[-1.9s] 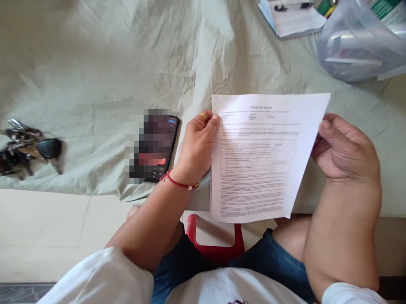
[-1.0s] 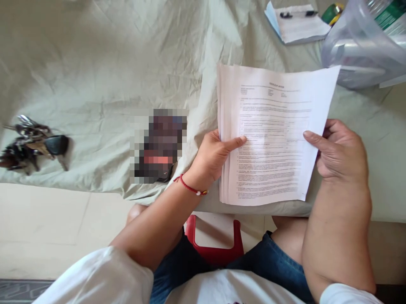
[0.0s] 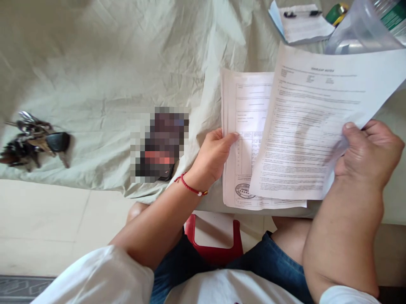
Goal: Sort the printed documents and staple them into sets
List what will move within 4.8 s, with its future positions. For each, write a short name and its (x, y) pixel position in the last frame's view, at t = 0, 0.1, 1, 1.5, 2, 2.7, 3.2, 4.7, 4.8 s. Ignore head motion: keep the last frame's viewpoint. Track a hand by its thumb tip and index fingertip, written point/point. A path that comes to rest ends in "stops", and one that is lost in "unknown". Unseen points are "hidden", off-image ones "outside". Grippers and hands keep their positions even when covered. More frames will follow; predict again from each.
stack of printed documents: (292, 131) (292, 131) (284, 137) (290, 133) (294, 124) (293, 127) (290, 131) (286, 139) (286, 139)
left hand: (243, 132)/(241, 134) (243, 132)/(241, 134) (251, 125)/(245, 133) (241, 131)/(240, 134) (241, 132)/(239, 135) (241, 132)/(241, 135) (245, 132)/(244, 133) (244, 127)/(244, 133) (243, 126)/(243, 133)
right hand: (339, 126)/(349, 123) (340, 124)/(350, 122) (307, 132)/(318, 122) (321, 128)/(333, 116) (335, 127)/(349, 118) (329, 128)/(343, 120) (317, 131)/(333, 122) (306, 131)/(321, 118) (307, 131)/(322, 118)

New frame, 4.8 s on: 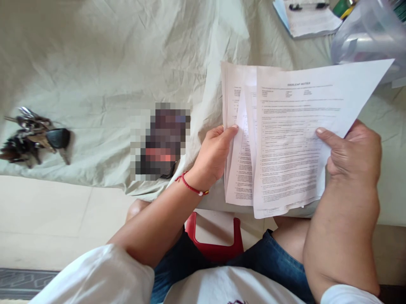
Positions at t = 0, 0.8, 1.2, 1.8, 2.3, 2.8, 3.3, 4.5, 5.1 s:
stack of printed documents: (287, 137) (291, 129) (291, 128) (289, 129) (286, 131) stops
left hand: (244, 124)/(243, 130) (243, 124)/(242, 128) (240, 125)/(240, 128) (241, 125)/(240, 130) (238, 123)/(238, 129) (240, 126)/(236, 131) (242, 133)/(236, 138) (235, 130)/(230, 138) (228, 115)/(239, 120)
right hand: (308, 129)/(324, 116) (320, 123)/(338, 113) (322, 123)/(337, 116) (318, 123)/(334, 111) (312, 124)/(327, 113) (309, 123)/(324, 113) (307, 122)/(320, 112) (315, 123)/(330, 115) (312, 122)/(326, 116)

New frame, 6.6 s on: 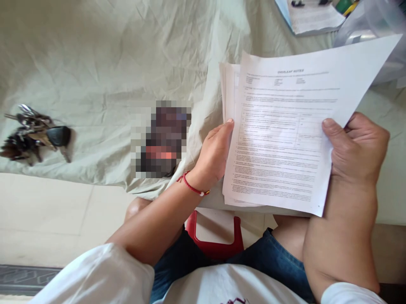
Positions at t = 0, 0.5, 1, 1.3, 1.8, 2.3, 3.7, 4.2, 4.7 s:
stack of printed documents: (285, 132) (283, 133) (281, 133) (278, 133) (271, 135) (270, 136) (355, 158) (379, 138) (337, 108)
left hand: (235, 116)/(239, 126) (231, 113)/(239, 119) (244, 115)/(246, 121) (249, 118)/(250, 127) (246, 116)/(248, 126) (246, 114)/(247, 126) (261, 152)/(249, 152) (270, 164)/(252, 158) unknown
right hand: (317, 122)/(322, 117) (316, 122)/(320, 117) (313, 122)/(317, 120) (311, 123)/(313, 127) (299, 126)/(307, 118) (298, 131)/(301, 122) unknown

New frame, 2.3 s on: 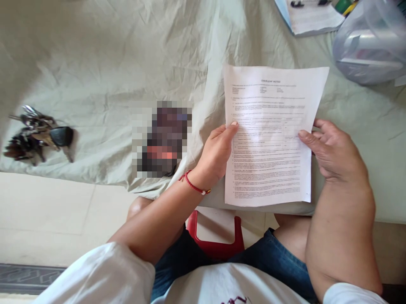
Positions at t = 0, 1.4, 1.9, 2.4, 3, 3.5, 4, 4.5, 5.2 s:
stack of printed documents: (270, 135) (355, 157) (378, 136) (337, 107) (288, 162) (283, 168) (273, 204) (278, 207) (293, 209)
left hand: (246, 113)/(247, 126) (261, 151)/(249, 151) (270, 162)/(252, 157) unknown

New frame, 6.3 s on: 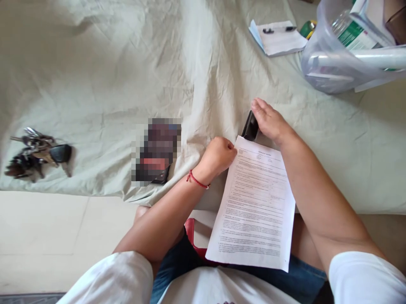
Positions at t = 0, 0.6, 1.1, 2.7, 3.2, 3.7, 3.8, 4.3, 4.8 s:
stack of printed documents: (255, 203) (252, 210) (249, 210) (242, 194) (249, 160) (256, 146) (253, 142) stops
black stapler: (251, 126) (240, 130) (234, 129) (233, 126) hidden hidden hidden hidden hidden
left hand: (231, 153)/(233, 158) (226, 159)/(226, 163) (225, 159)/(223, 164) (232, 159)/(222, 165) (211, 128)/(207, 133) (228, 125)/(221, 133) (233, 121)/(225, 134) (230, 123)/(228, 135) (231, 124)/(227, 138)
right hand: (244, 102)/(242, 102) (233, 116)/(231, 112) (228, 117)/(229, 105) unknown

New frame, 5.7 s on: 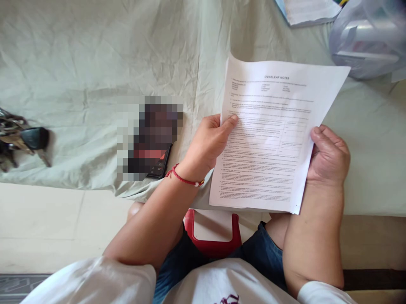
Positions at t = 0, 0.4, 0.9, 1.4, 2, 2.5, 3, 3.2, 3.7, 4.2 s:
stack of printed documents: (268, 135) (267, 135) (267, 135) (267, 136) (267, 136) (267, 136) (267, 140) (266, 135) (267, 135) (277, 128)
left hand: (245, 111)/(240, 128) (245, 111)/(239, 129) (245, 111)/(240, 129) (245, 111)/(241, 129) (246, 112)/(241, 127) (247, 113)/(240, 129) (247, 120)/(241, 126) (248, 116)/(239, 120) (235, 113)/(230, 121) (235, 118)/(232, 118)
right hand: (311, 127)/(309, 128) (310, 127)/(310, 128) (309, 126)/(309, 128) (309, 127)/(307, 129) (308, 127)/(306, 131) (309, 127)/(307, 131) (313, 125)/(310, 129) (312, 127)/(313, 128) (303, 132)/(310, 134) (328, 129)/(332, 129)

